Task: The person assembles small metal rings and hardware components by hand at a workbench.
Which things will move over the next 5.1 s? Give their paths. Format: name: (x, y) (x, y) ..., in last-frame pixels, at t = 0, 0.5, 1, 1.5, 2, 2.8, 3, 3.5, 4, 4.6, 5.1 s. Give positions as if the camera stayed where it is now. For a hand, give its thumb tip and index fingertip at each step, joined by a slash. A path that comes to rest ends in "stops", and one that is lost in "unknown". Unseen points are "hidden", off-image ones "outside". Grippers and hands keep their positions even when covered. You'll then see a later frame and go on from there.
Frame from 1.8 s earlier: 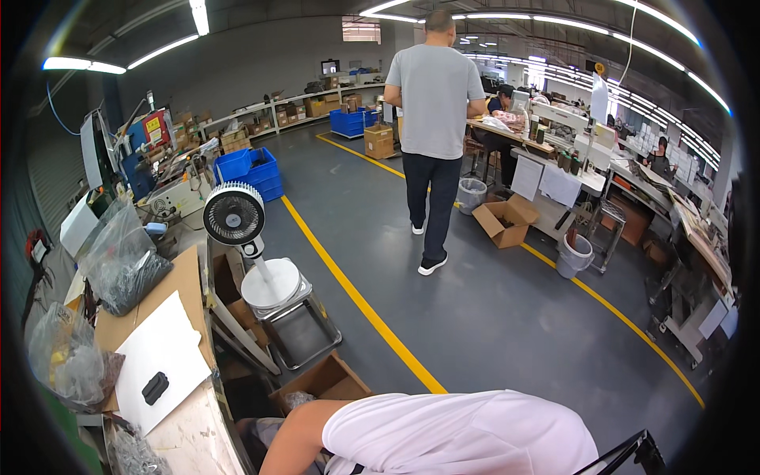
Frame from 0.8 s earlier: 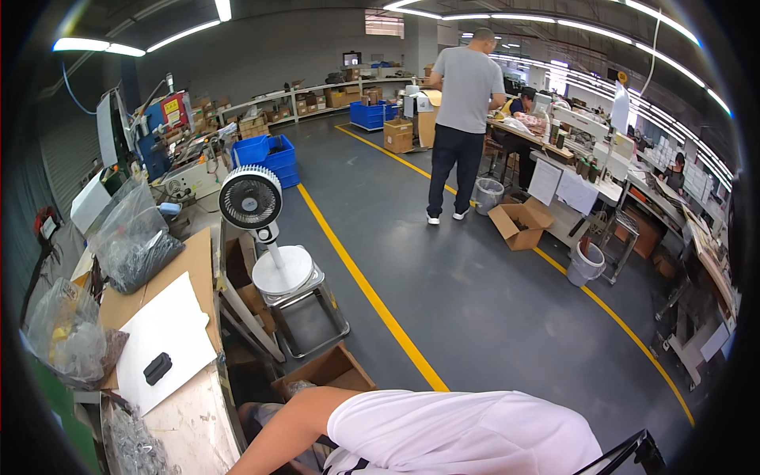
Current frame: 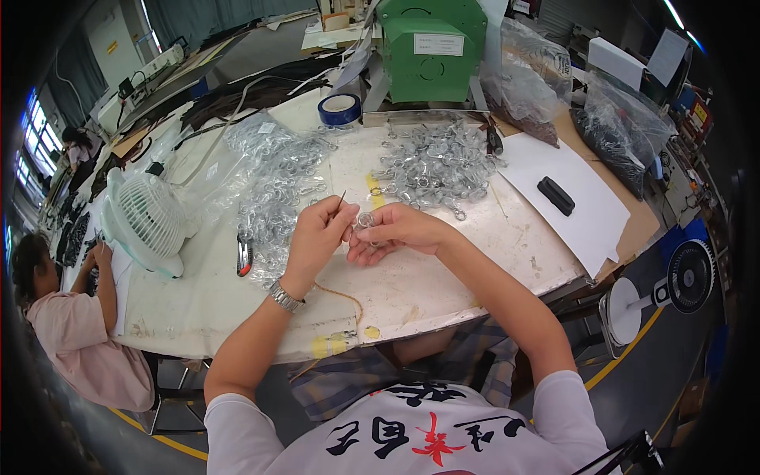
thin metal awl with yellow cord: (340, 204) (365, 201) (358, 205) (355, 201) (337, 197) (337, 198) (345, 201) (356, 204) (337, 195) hidden hidden
metal swivel clasp with clear sleeve: (362, 222) (377, 201) (382, 205) (379, 201) (368, 204) (378, 200) (380, 199) (378, 200) (365, 214) hidden hidden
left hand: (354, 209)/(353, 223) (378, 206)/(381, 213) (380, 207)/(383, 217) (379, 212)/(385, 213) (367, 198)/(372, 202) (366, 199)/(369, 201) (371, 203)/(373, 196) (376, 206)/(374, 191) (364, 200)/(368, 205) (393, 230)/(384, 231) (424, 270)/(419, 269)
right hand: (362, 230)/(359, 244) (385, 184)/(365, 189) (386, 188)/(366, 199) (396, 186)/(376, 190) (404, 178)/(386, 183) (401, 182)/(381, 185) (397, 186)/(378, 189) (384, 198)/(371, 202) (373, 210)/(358, 205) (396, 233)/(387, 243) (439, 265)/(430, 275)

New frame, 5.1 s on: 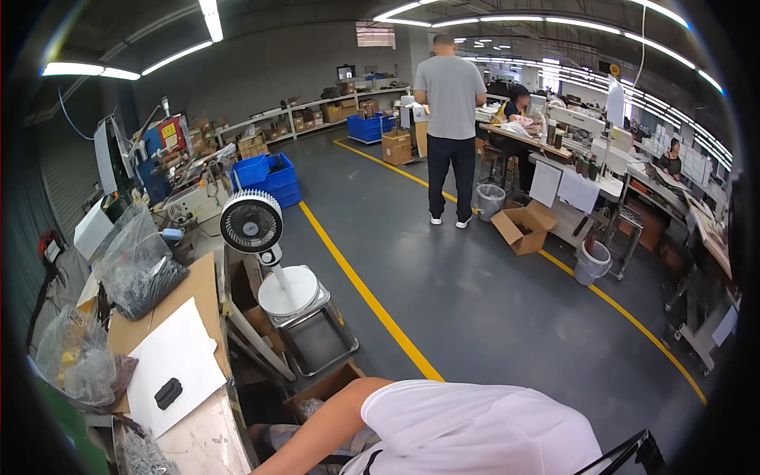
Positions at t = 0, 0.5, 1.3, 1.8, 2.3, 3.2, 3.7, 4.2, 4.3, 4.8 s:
right hand: outside outside outside/(147, 471) (320, 457)/(314, 458) outside unknown

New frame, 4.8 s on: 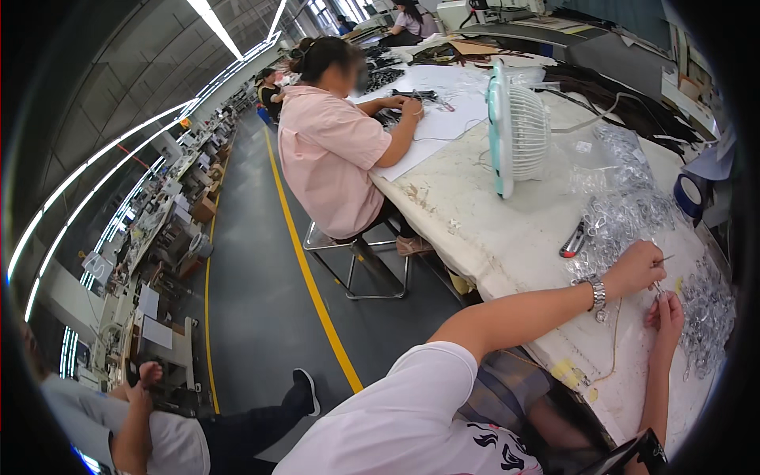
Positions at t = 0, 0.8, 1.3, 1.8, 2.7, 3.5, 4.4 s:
thin metal awl with yellow cord: (659, 261) (670, 268) (668, 260) (667, 266) (672, 288) (672, 286) (675, 292)
metal swivel clasp with clear sleeve: (657, 289) (678, 293) (671, 295) (676, 295) (679, 305) (679, 303) (677, 299)
left hand: (662, 276)/(653, 278) (670, 285)/(665, 287) (669, 282)/(663, 284) (662, 285)/(663, 292) (669, 313)/(663, 314) (669, 309)/(664, 311) (667, 306)/(659, 312)
right hand: (662, 295)/(657, 301) (682, 303)/(677, 306) (684, 300)/(679, 302) (690, 300)/(686, 302) (693, 299)/(688, 301) (695, 294)/(690, 290) (683, 308)/(676, 302)

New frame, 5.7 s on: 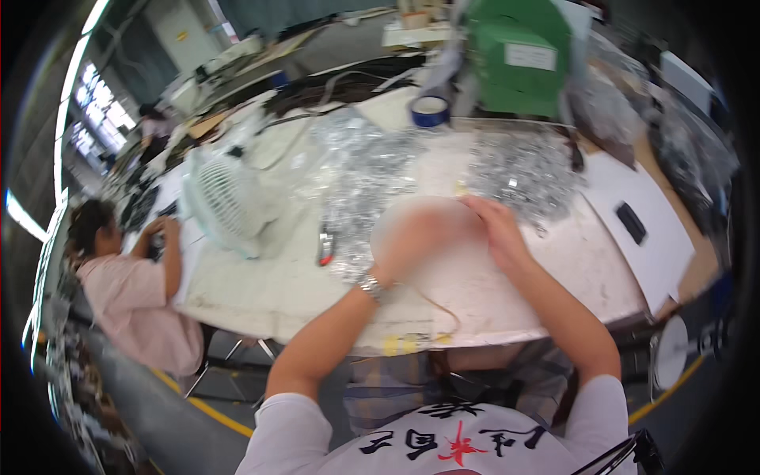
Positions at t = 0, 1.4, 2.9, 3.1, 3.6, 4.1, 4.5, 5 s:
thin metal awl with yellow cord: hidden (434, 191) (437, 204) (437, 204) (454, 208) (432, 204) stops
metal swivel clasp with clear sleeve: hidden (450, 192) (466, 206) (465, 204) (464, 208) (462, 219) (463, 211) (455, 227)
left hand: (456, 227)/(455, 229) (450, 198)/(454, 202) (463, 211)/(463, 197) (462, 210)/(463, 195) (465, 215)/(469, 205) (453, 207)/(450, 210) (449, 208)/(449, 213) (454, 212)/(452, 213)
right hand: (474, 201)/(462, 204) (495, 189)/(479, 195) (483, 201)/(465, 206) (483, 200)/(465, 206) (471, 207)/(456, 215) (467, 213)/(457, 219) (471, 212)/(462, 217) (455, 232)/(450, 240)

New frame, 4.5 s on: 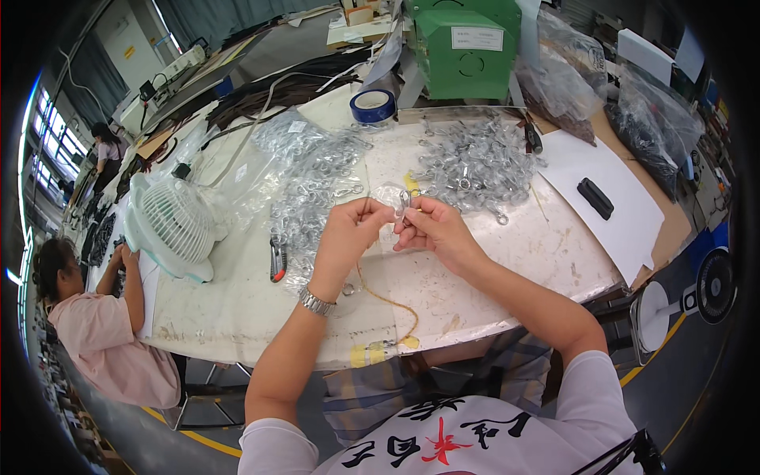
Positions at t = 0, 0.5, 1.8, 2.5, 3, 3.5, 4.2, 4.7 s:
thin metal awl with yellow cord: (367, 202) (368, 203) (384, 222) (387, 207) (389, 197) (374, 196) (354, 203) (369, 209)
metal swivel clasp with clear sleeve: (401, 211) (395, 230) (395, 219) hidden hidden hidden hidden hidden
metal swivel clasp with clear sleeve: hidden hidden hidden (331, 198) (398, 202) (403, 209) (384, 209) (397, 210)
left hand: (385, 211)/(386, 216) (391, 214)/(390, 215) (389, 227)/(402, 209) (321, 185)/(333, 184) (391, 212)/(387, 210) (385, 208)/(379, 215) (369, 215)/(379, 216) (390, 216)/(399, 220)
right hand: (409, 211)/(401, 217) (395, 235)/(391, 244) (402, 221)/(398, 237) (353, 242)/(356, 227) (414, 194)/(414, 202) (417, 197)/(417, 203) (402, 199)/(402, 204) (404, 201)/(402, 207)

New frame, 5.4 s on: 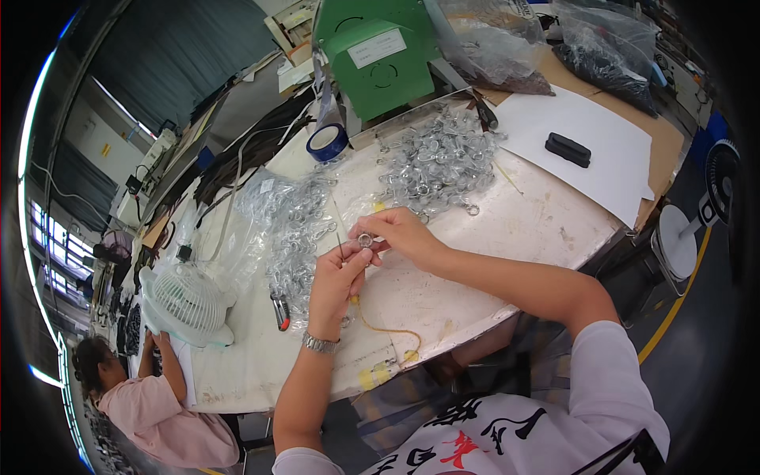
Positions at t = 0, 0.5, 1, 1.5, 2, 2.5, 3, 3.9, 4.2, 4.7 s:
thin metal awl with yellow cord: (340, 246) (324, 248) (322, 249) (333, 250) (337, 247) (333, 242) (341, 245) (358, 242) (306, 226) (293, 226)
left hand: (366, 250)/(374, 248) (352, 242)/(359, 241) (349, 240)/(355, 237) (355, 241)/(353, 233) (358, 244)/(361, 229) (350, 240)/(358, 237) (354, 243)/(359, 240) (356, 248)/(363, 237) (318, 232)/(331, 226) (297, 225)/(308, 219)
right hand: (364, 222)/(360, 239) (375, 211)/(367, 224) (376, 213)/(369, 228) (377, 220)/(365, 227) (370, 228)/(364, 240) (366, 235)/(362, 248) (366, 262)/(371, 262) (366, 251)/(371, 266) (396, 162)/(381, 170) (353, 219)/(348, 214)

